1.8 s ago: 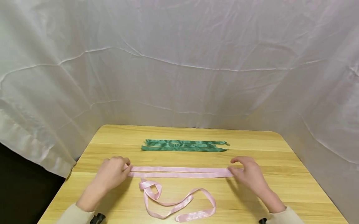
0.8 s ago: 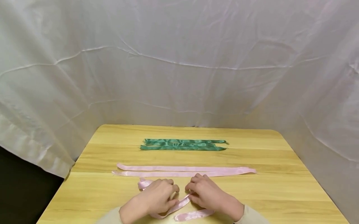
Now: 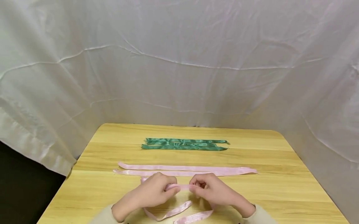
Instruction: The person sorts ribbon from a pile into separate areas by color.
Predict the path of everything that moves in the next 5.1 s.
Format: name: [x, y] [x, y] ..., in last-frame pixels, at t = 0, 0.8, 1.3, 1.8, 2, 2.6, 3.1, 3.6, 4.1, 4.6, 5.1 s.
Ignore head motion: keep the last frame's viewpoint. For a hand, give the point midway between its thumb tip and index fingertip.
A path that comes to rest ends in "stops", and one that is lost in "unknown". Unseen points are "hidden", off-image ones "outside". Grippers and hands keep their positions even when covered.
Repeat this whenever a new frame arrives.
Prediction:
pink satin ribbon: [185, 187] [184, 172] [185, 177] [187, 177] stops
left hand: [177, 192] [155, 176] [152, 181] [145, 177] [143, 177] [141, 175] stops
right hand: [191, 189] [214, 175] [220, 176] [229, 178] [232, 178] [239, 179] [239, 178] [238, 178] [239, 180] [238, 178] [238, 177]

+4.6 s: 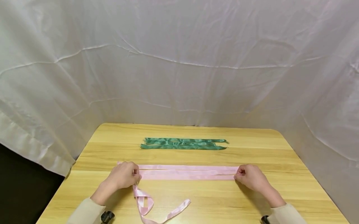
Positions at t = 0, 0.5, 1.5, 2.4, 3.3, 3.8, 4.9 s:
pink satin ribbon: [141, 208] [141, 208] [141, 208] [170, 209] [175, 195] [175, 187] [179, 172]
left hand: [139, 178] [139, 177] [164, 215] [165, 212] [166, 195] [158, 188] [152, 173]
right hand: [237, 177] [237, 176] [186, 192] [174, 214] [187, 196] [197, 188] [217, 175]

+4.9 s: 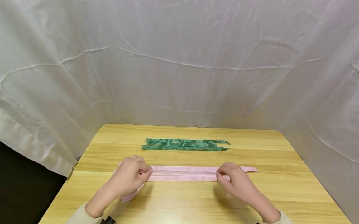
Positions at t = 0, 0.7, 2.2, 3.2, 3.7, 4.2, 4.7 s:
pink satin ribbon: [179, 173] [180, 167] [184, 164] [188, 172] [188, 180] [188, 182] [188, 183]
left hand: [153, 174] [152, 167] [147, 164] [134, 174] [129, 180] [131, 182] [132, 181]
right hand: [218, 176] [223, 170] [229, 167] [249, 172] [249, 179] [246, 180] [246, 181]

